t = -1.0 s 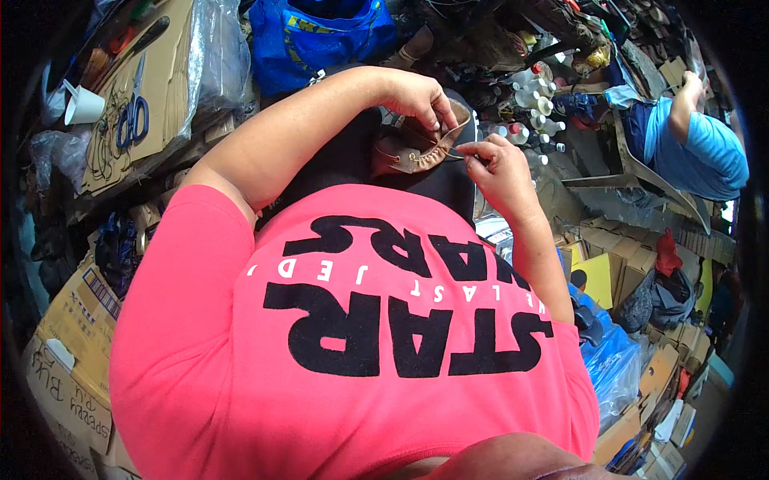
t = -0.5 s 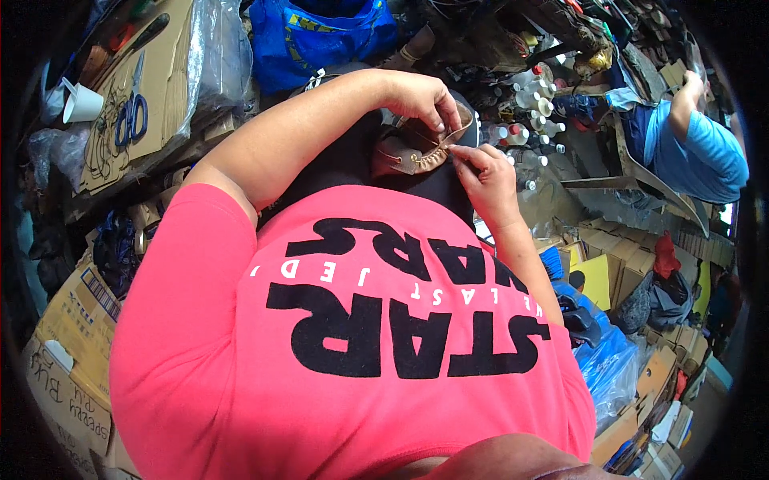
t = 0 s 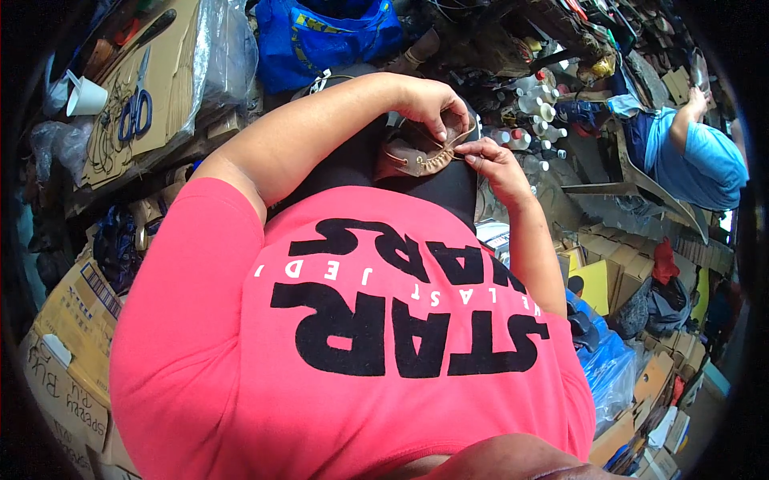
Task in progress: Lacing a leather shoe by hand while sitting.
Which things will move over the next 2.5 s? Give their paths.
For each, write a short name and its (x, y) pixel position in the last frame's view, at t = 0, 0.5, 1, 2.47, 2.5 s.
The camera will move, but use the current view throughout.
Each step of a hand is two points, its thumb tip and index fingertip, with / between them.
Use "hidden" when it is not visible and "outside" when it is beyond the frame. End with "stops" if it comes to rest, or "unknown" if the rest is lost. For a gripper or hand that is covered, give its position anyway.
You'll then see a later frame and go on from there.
left hand: (439, 143)/(460, 131) (438, 144)/(461, 132) (406, 132)/(421, 132) (432, 138)/(439, 138) (434, 138)/(440, 138)

